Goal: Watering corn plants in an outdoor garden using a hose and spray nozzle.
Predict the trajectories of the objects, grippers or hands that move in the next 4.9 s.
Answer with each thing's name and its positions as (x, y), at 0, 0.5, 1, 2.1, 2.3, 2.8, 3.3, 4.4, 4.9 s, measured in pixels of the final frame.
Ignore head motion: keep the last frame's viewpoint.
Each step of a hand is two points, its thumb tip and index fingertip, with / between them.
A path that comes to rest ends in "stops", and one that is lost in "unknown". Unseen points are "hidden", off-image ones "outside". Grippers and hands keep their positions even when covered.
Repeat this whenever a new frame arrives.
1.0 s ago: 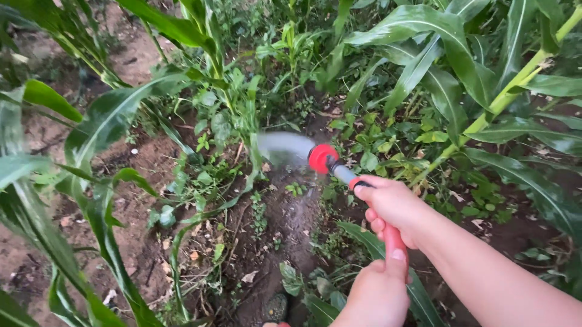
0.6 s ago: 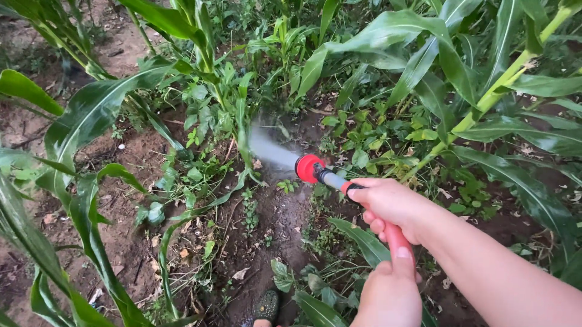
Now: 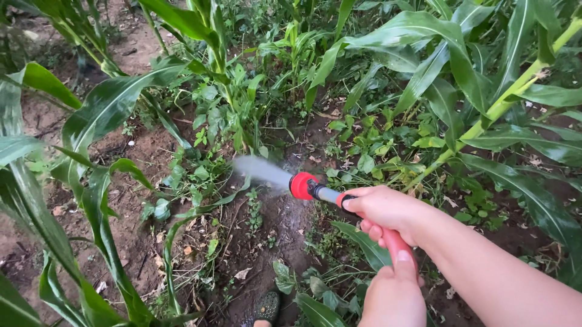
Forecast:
red hose with spray nozzle: (329, 195) (335, 192) (343, 174) (331, 139) (330, 138) (361, 137) (354, 161) (349, 171) (375, 123)
left hand: (397, 254)/(415, 283) (397, 254)/(417, 284) (393, 247)/(412, 278) (389, 232)/(409, 258) (388, 231)/(411, 261) (388, 229)/(405, 264) (386, 230)/(406, 271) (386, 235)/(405, 270) (388, 219)/(409, 233)
right hand: (351, 205)/(335, 204) (355, 202)/(342, 195) (360, 189)/(348, 180) (356, 168)/(342, 144) (354, 167)/(343, 142) (374, 166)/(369, 145) (367, 181)/(358, 169) (364, 188)/(355, 179) (383, 157)/(390, 129)

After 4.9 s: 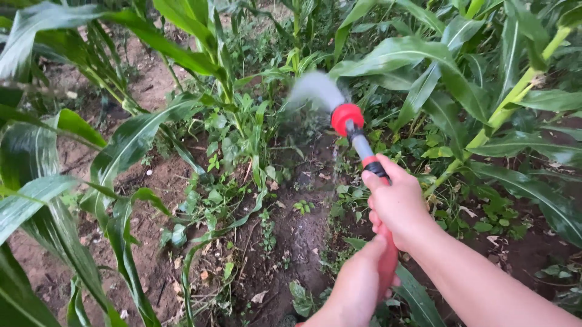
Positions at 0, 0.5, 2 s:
red hose with spray nozzle: (362, 147) (389, 100) outside
left hand: (376, 236)/(399, 251) (394, 144)/(396, 165) (461, 31)/(414, 7)
right hand: (369, 177)/(378, 153) (392, 154)/(405, 121) (445, 78)/(443, 33)

